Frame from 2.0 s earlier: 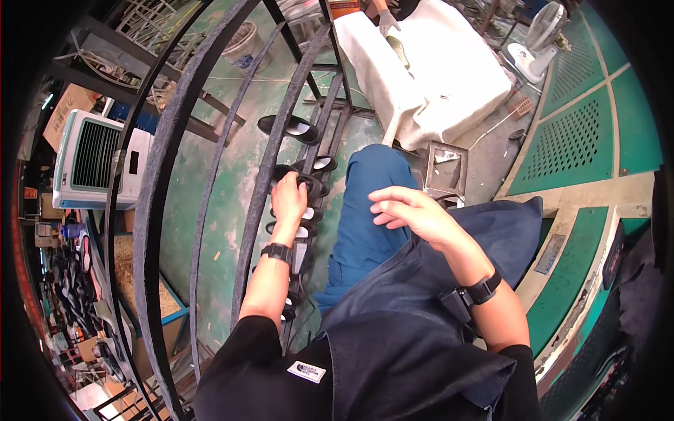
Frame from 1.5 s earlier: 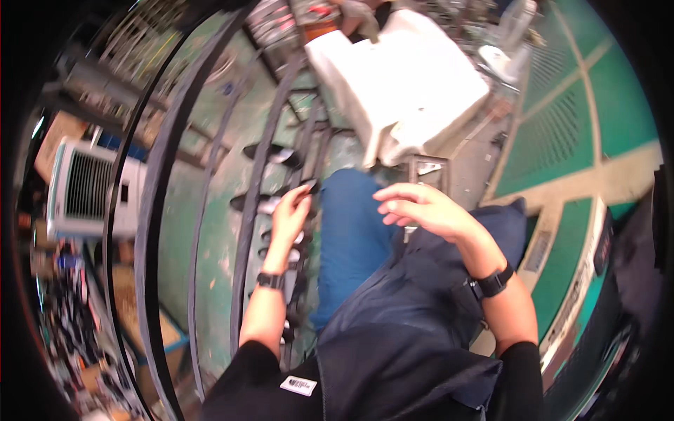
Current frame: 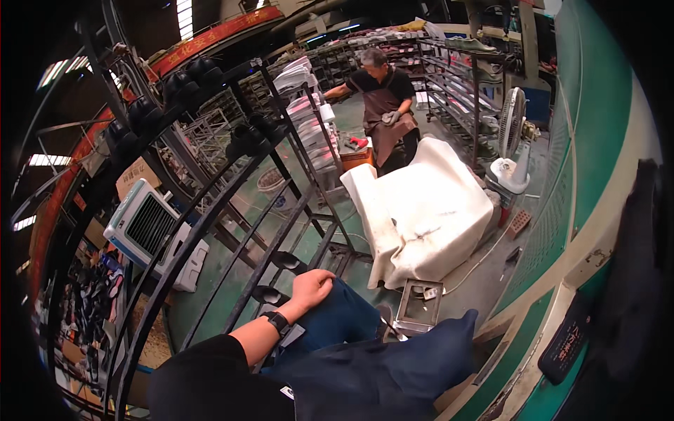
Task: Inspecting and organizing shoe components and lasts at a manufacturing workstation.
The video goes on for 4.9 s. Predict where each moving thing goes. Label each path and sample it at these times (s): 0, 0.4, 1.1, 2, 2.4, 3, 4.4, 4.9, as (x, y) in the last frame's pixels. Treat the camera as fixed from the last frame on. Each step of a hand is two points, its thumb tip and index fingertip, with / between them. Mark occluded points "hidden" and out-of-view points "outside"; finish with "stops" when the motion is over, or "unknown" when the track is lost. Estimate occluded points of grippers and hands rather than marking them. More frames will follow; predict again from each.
black leather shoe: hidden hidden outside (351, 340) (339, 342) (345, 331) (286, 275) (261, 290)
olive green shoe last: hidden hidden hidden hidden hidden hidden (370, 302) (361, 202)
left hand: (329, 280)/(332, 276) (328, 279)/(330, 276) (373, 383)/(451, 347) (370, 283)/(382, 283) (375, 291)/(390, 302) (337, 312)/(359, 336) (243, 307)/(301, 289) (231, 318)/(248, 283)

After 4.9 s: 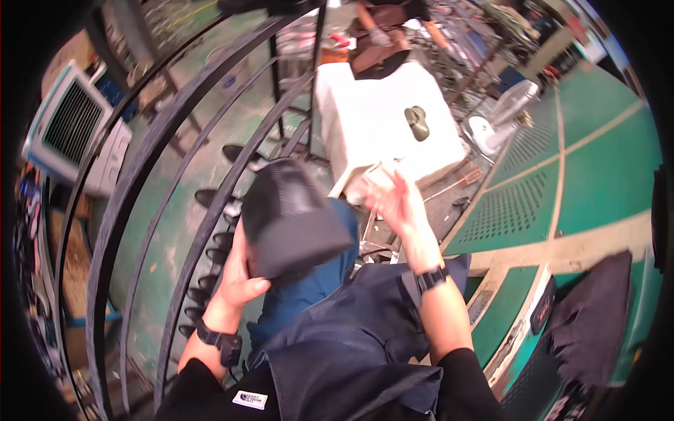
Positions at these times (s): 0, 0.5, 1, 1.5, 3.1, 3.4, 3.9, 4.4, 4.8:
black leather shoe: (292, 221) (297, 192) (248, 175) stops
olive green shoe last: (417, 123) (370, 115) (370, 115) hidden hidden hidden hidden hidden hidden
black leather shoe: hidden hidden hidden hidden hidden (549, 375) (498, 353) (367, 279) (355, 269)
left hand: (267, 284)/(262, 207) (306, 196)/(294, 189) (290, 208)/(291, 194) (336, 220)/(342, 211) (356, 226)/(359, 218) (361, 227)/(366, 218) (478, 352)/(494, 316) (356, 248)/(372, 267) (398, 205)/(395, 212)
right hand: (400, 169)/(376, 170) (335, 234)/(329, 208) (378, 250)/(372, 232) (571, 305)/(565, 293) (565, 353)/(568, 352) (561, 373)/(556, 373) (555, 367)/(555, 327) (413, 238)/(407, 237) (402, 233)/(393, 226)

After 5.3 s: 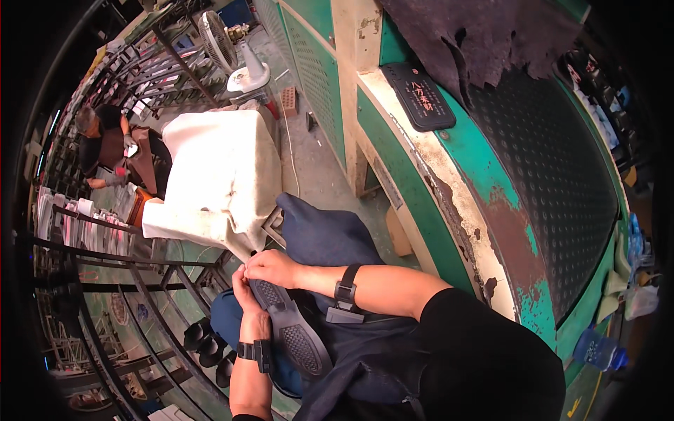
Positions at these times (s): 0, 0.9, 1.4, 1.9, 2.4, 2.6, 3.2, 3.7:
black leather shoe: (289, 324) (277, 315) (271, 330) (157, 352) (213, 392) (246, 384) (243, 390) hidden
olive green shoe last: hidden hidden hidden (219, 265) (147, 241) (149, 241) (153, 240) (157, 240)
left hand: (237, 265)/(255, 261) (263, 322)/(271, 300) (244, 345)/(273, 317) (202, 418)/(195, 339) (244, 419)/(193, 402) (252, 385)/(245, 381) (262, 369)/(246, 371) (183, 338)/(171, 328)
right hand: (248, 273)/(247, 278) (245, 241)/(245, 257) (253, 248)/(254, 245) (274, 259)/(246, 287) (194, 322)/(208, 340) (240, 386)/(240, 371) (255, 363)/(253, 354) (241, 281)/(241, 267)

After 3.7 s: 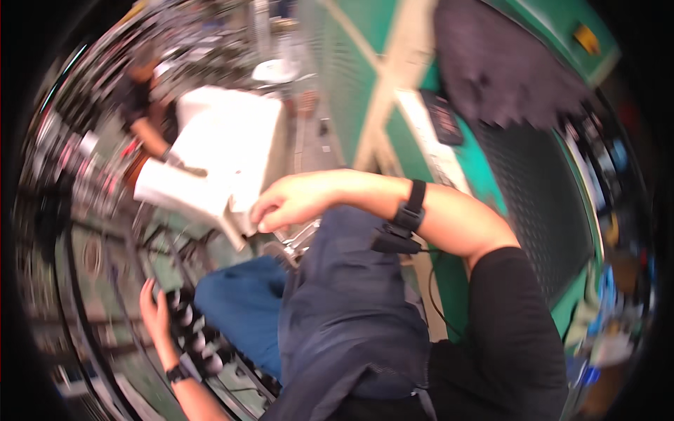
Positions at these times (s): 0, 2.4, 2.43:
left hand: (162, 294)/(152, 280) (162, 311)/(157, 305) (162, 309)/(157, 303)
right hand: (269, 231)/(265, 223) (383, 232)/(368, 218) (383, 232)/(368, 218)

